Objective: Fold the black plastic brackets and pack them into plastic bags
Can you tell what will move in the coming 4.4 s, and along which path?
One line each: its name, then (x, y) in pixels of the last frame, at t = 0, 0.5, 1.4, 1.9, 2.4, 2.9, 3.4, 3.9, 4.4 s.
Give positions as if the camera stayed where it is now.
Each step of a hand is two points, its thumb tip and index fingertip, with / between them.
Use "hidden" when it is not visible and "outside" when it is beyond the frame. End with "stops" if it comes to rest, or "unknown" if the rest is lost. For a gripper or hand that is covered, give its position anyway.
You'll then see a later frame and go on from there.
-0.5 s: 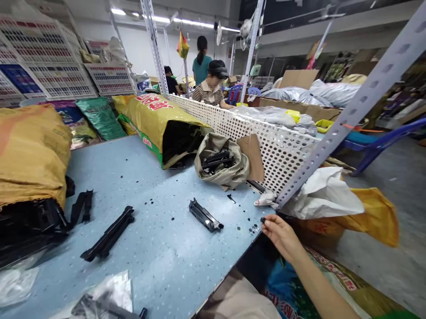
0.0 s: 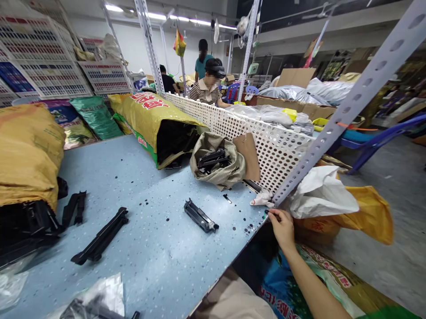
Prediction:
black plastic folding bracket: (97, 313) (97, 313) (116, 308) outside outside outside outside hidden hidden
right hand: (270, 213)/(270, 213) (234, 230)/(234, 241) (131, 304)/outside outside outside outside outside outside (141, 300)/(135, 301)

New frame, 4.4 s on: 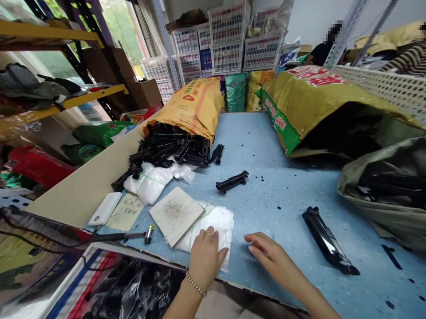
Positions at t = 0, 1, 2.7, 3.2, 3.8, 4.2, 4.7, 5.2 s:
black plastic folding bracket: (328, 240) (284, 238) (208, 256) hidden hidden hidden hidden hidden
black plastic folding bracket: (232, 182) (232, 182) (232, 182) (232, 182) (257, 203) (230, 207) (227, 213) (226, 246)
clear plastic bag: (214, 230) (216, 233) (204, 243) hidden hidden hidden hidden hidden
left hand: (216, 244)/(218, 240) (213, 232)/(202, 235) (209, 290)/(225, 268) unknown
right hand: (254, 248)/(246, 243) (295, 227)/(287, 221) (218, 267)/(212, 281) (227, 182)/(225, 179) (265, 213)/(263, 213) (239, 219)/(234, 219) (233, 229)/(229, 227) (230, 254)/(229, 252)

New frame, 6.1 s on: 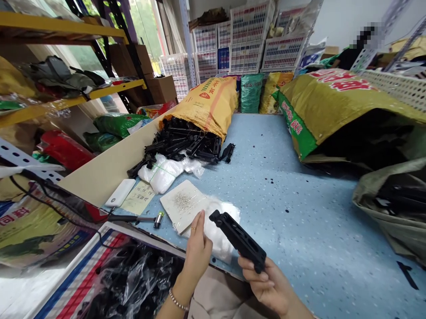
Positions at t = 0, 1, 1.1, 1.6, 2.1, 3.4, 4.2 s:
black plastic folding bracket: (238, 239) (245, 235) (244, 237) (234, 242) (239, 234) (231, 232) (244, 228)
clear plastic bag: (217, 223) (224, 224) (224, 224) (224, 217) stops
left hand: (202, 237)/(202, 211) (216, 237)/(216, 210) (216, 236)/(215, 209) (235, 235)/(232, 226) (236, 241)/(235, 225) (231, 226)/(229, 223) (243, 219)/(241, 218)
right hand: (253, 257)/(257, 266) (254, 252)/(255, 259) (254, 251)/(254, 258) (248, 245)/(243, 252) (248, 227)/(249, 238) (241, 231)/(244, 231) (255, 248)/(242, 248)

